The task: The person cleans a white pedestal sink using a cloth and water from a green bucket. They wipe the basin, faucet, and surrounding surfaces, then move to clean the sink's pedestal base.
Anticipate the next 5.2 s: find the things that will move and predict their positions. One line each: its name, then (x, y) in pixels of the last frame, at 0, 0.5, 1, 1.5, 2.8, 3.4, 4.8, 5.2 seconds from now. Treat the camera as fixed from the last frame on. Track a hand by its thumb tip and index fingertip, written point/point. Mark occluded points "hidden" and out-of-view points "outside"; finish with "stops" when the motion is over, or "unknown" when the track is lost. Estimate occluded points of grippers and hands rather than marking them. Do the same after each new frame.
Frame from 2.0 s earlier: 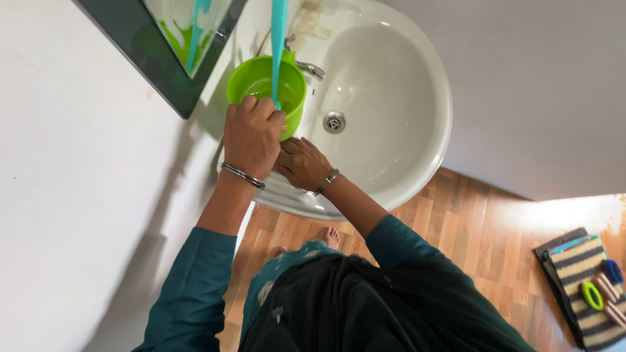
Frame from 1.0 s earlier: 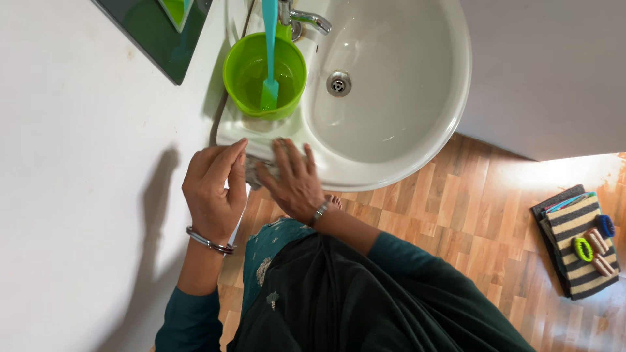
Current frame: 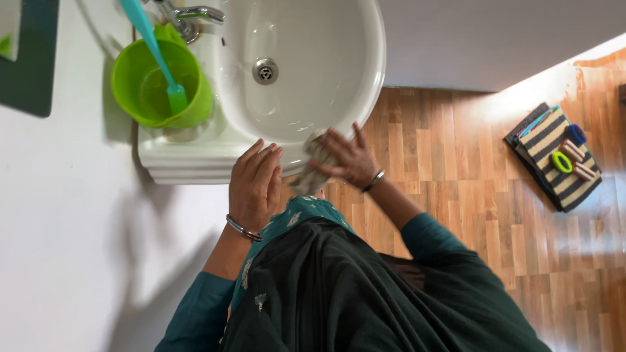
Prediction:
beige checked cloth: (315, 164) (348, 130) (354, 112) (366, 15) outside outside (350, 8) (355, 48)
left hand: (280, 168)/(281, 149) (338, 137)/(339, 131) (348, 153)/(360, 122) (378, 66)/(379, 27) outside outside (362, 41)/(355, 16) (359, 85)/(348, 61)
right hand: (321, 163)/(309, 162) (371, 139)/(366, 123) (346, 159)/(356, 138) (381, 44)/(376, 37) outside outside (371, 44)/(359, 35) (360, 78)/(356, 55)

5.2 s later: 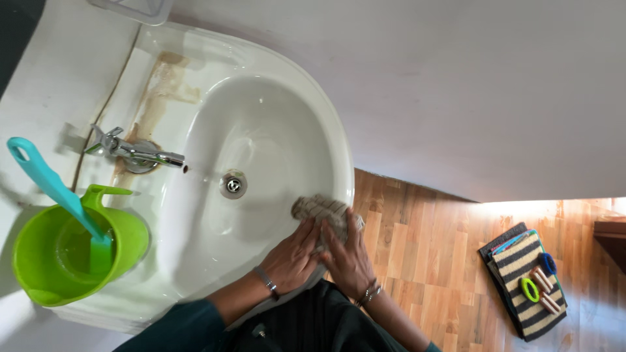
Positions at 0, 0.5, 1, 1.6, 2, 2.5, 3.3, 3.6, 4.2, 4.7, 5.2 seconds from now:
beige checked cloth: (327, 212) (293, 102) (236, 70) (191, 60) (191, 62) (189, 63) (285, 219) (206, 255) (156, 178) (148, 164) (210, 173)
left hand: (320, 255)/(317, 221) (305, 138)/(294, 114) (225, 111)/(207, 86) (215, 111)/(172, 84) (232, 109)/(177, 91) (216, 103)/(186, 75) (283, 244)/(301, 221) (217, 282)/(214, 277) (197, 214)/(178, 193) (200, 193)/(181, 173) (221, 220)/(213, 211)
right hand: (321, 252)/(325, 222) (305, 127)/(294, 102) (219, 97)/(204, 73) (176, 87)/(162, 64) (177, 79)/(157, 58) (188, 72)/(180, 50) (297, 224)/(307, 202) (234, 277)/(228, 264) (187, 199)/(174, 177) (194, 153)/(168, 139) (227, 217)/(220, 199)

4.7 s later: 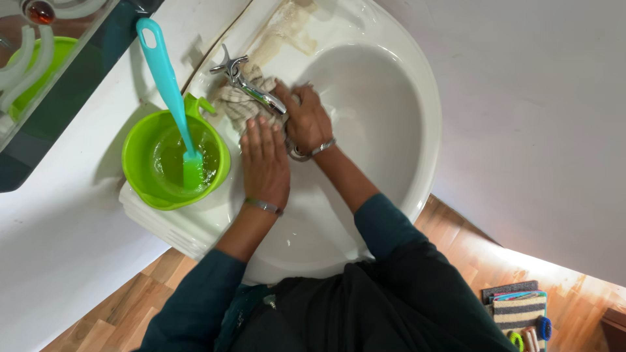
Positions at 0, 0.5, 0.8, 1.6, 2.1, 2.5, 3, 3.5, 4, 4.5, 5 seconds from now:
beige checked cloth: (246, 100) (285, 133) (291, 229) (314, 145) (284, 204) (306, 142) (405, 37) (374, 49) (358, 221) (359, 167) (315, 154)
left hand: (279, 152)/(273, 124) (277, 184)/(270, 170) (295, 265)/(293, 264) (310, 188)/(302, 159) (291, 233)/(274, 217) (283, 157)/(293, 134) (373, 57)/(385, 21) (363, 80)/(375, 50) (335, 249)/(358, 229) (356, 201)/(360, 182) (320, 193)/(319, 159)
right hand: (291, 110)/(278, 85) (280, 183)/(278, 160) (314, 259)/(314, 250) (298, 160)/(301, 128) (298, 228)/(284, 209) (327, 164)/(316, 135) (410, 61)/(431, 24) (383, 98)/(375, 57) (351, 256)/(359, 233) (364, 193)/(373, 171) (315, 191)/(321, 160)

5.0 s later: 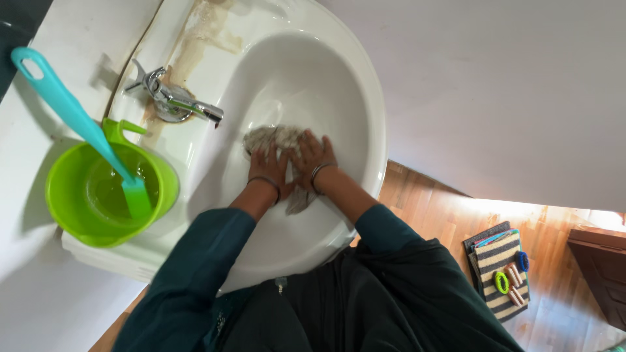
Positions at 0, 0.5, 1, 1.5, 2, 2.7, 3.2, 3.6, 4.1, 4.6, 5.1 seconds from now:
beige checked cloth: (281, 147) (282, 248) (365, 164) (363, 34) outside (367, 58) (385, 179) (337, 253) (274, 287) (225, 303) (150, 284)
left hand: (296, 183)/(286, 150) (292, 279)/(278, 247) (362, 230)/(371, 181) (379, 50)/(370, 32) outside (360, 56)/(353, 27) (375, 215)/(388, 189) (321, 309)/(332, 281) (247, 339)/(248, 319) (209, 328)/(189, 298) (152, 318)/(123, 288)
right hand: (290, 183)/(289, 150) (293, 277)/(285, 253) (371, 189)/(381, 164) (367, 50)/(373, 32) outside (359, 78)/(375, 44) (359, 196)/(388, 180) (288, 272)/(305, 251) (233, 297)/(247, 278) (242, 321)/(253, 299) (161, 314)/(170, 278)

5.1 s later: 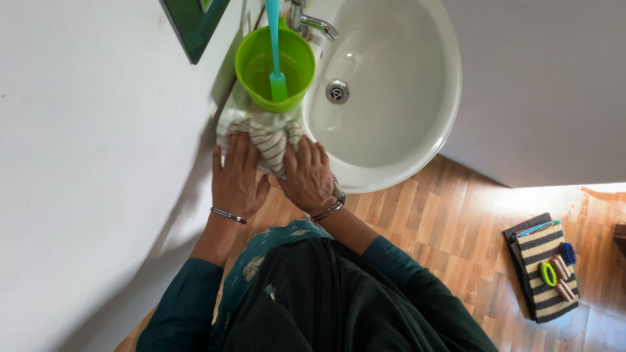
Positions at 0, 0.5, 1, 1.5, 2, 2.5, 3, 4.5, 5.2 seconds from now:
beige checked cloth: (271, 143) (227, 144) (337, 167) (310, 134) (319, 61) (332, 9) outside (356, 36) (343, 165)
left hand: (265, 176)/(252, 141) (224, 164)/(212, 135) (345, 200)/(336, 161) (323, 150)/(320, 120) (365, 85)/(342, 54) (375, 62)/(361, 26) (378, 72)/(378, 36) (405, 74)/(399, 68) (378, 94)/(363, 84)
right hand: (273, 173)/(288, 140) (234, 160)/(227, 143) (341, 199)/(347, 175) (317, 159)/(308, 146) (321, 71)/(330, 48) outside outside (363, 43)/(371, 2) (346, 158)/(327, 154)

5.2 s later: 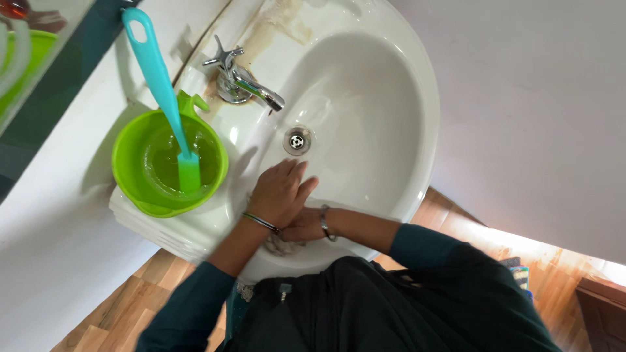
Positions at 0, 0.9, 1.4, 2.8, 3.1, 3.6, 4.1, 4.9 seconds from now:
beige checked cloth: (280, 242) (291, 250) (372, 177) (356, 226) (317, 196) (300, 212) (332, 88) (352, 216)
left hand: (319, 185)/(307, 165) (329, 192)/(319, 166) (359, 250)/(361, 209) (276, 259)/(281, 257) (275, 206)/(274, 208) (300, 248)/(296, 228) (341, 134)/(336, 107) (345, 255)/(347, 238)
right hand: (282, 238)/(266, 225) (295, 265)/(292, 243) (385, 187)/(375, 166) (430, 213)/(429, 203) (374, 198)/(375, 183) (311, 255)/(304, 232) (359, 110)/(342, 88) (362, 242)/(363, 217)

